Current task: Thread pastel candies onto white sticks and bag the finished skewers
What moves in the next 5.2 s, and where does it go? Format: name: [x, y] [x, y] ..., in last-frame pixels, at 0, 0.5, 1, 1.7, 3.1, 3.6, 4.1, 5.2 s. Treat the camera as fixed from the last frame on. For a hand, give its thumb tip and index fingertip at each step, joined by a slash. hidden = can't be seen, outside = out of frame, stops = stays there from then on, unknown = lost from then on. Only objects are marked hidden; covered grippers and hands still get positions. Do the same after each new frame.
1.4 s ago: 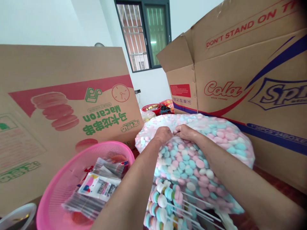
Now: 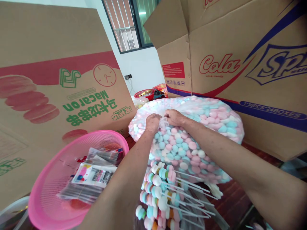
large clear bag of pastel candies: [187, 133] [187, 136] [187, 139] stops
left hand: [161, 117]/[162, 117] [162, 117]/[161, 117] [166, 117]/[161, 115] [162, 124]/[162, 117] unknown
right hand: [166, 120]/[165, 120] [166, 119]/[167, 119] [165, 119]/[166, 119] [166, 121]/[166, 121] [166, 116]/[168, 114] [166, 110]/[168, 112] [166, 112]/[166, 106] [169, 117]/[167, 117]

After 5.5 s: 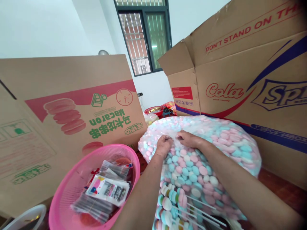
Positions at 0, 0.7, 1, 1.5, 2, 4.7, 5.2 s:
right hand: [179, 142]/[176, 140] [178, 137]/[182, 136] [179, 133]/[180, 133] [179, 142]/[177, 140] [179, 142]/[179, 141] [175, 122]/[175, 119] [175, 122]/[176, 121]

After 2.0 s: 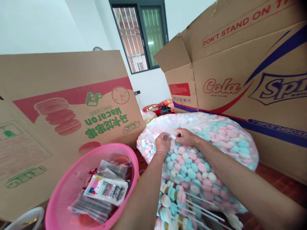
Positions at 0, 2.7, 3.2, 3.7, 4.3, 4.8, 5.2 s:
left hand: [171, 139]/[170, 136] [166, 119]/[164, 125] unknown
right hand: [177, 140]/[177, 138] [172, 120]/[172, 116] [172, 120]/[174, 118] unknown

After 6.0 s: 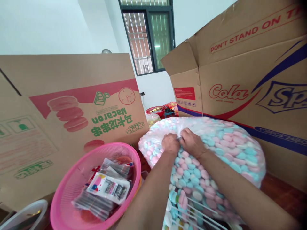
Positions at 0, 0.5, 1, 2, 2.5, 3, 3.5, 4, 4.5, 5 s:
left hand: [176, 140]/[177, 139] [177, 142]/[178, 143] [177, 144]/[179, 145] [171, 144]/[173, 141] [171, 144]/[171, 136] [178, 142]/[181, 139] [173, 140]/[175, 139] stops
right hand: [182, 137]/[180, 137] [181, 137]/[180, 139] [185, 137]/[184, 136] [184, 131]/[182, 134] [178, 141]/[177, 143] [178, 138]/[179, 139] [182, 138]/[180, 139] [182, 137]/[180, 139] [181, 139]/[179, 142] [181, 138]/[179, 139]

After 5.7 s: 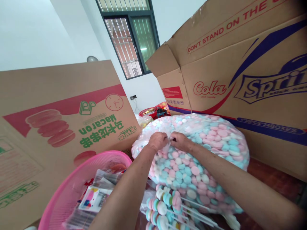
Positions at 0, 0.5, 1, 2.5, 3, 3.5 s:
left hand: [165, 140]/[168, 141] [165, 139]/[167, 138] [165, 139]/[167, 140] [166, 138]/[168, 139] [166, 141]/[169, 138] [164, 132]/[163, 133]

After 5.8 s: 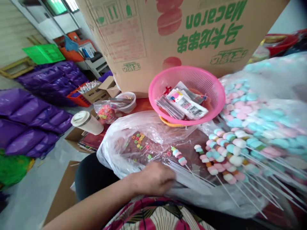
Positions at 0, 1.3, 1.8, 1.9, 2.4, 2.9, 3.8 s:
large clear bag of pastel candies: [269, 105] outside outside stops
partly threaded candy skewer: [182, 160] [182, 160] [182, 160] [182, 160] [182, 158] [183, 156] [164, 168]

